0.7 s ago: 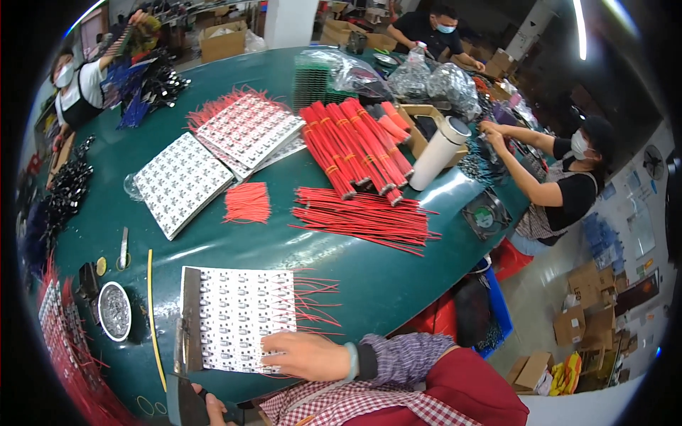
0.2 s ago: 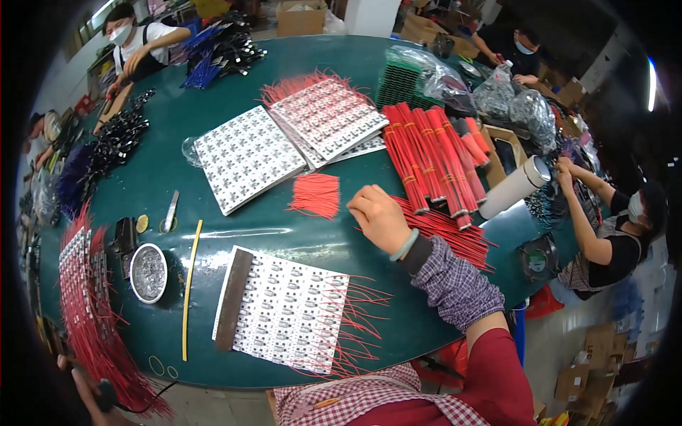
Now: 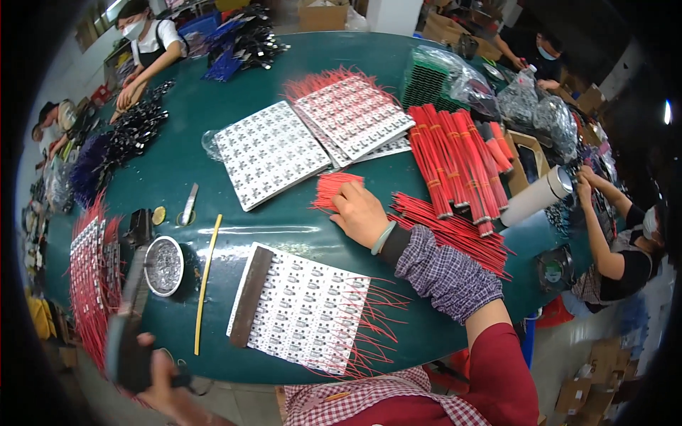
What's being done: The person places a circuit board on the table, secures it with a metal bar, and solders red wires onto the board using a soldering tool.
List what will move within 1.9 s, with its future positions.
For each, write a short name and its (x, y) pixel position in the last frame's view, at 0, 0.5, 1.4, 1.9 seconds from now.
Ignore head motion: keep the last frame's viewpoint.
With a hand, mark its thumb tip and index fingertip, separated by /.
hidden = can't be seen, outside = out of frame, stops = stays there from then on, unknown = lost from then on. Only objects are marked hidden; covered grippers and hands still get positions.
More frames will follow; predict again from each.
dark soldering gun: (130, 346) (208, 332) (212, 331) (225, 334)
small bunch of short red wires: hidden hidden (341, 204) (342, 233)
left hand: (150, 349)/(131, 332) (237, 341)/(214, 324) (239, 341)/(218, 324) (253, 343)/(238, 327)
right hand: (339, 213)/(342, 206) (349, 202)/(347, 199) (352, 206)/(352, 206) (352, 240)/(347, 237)

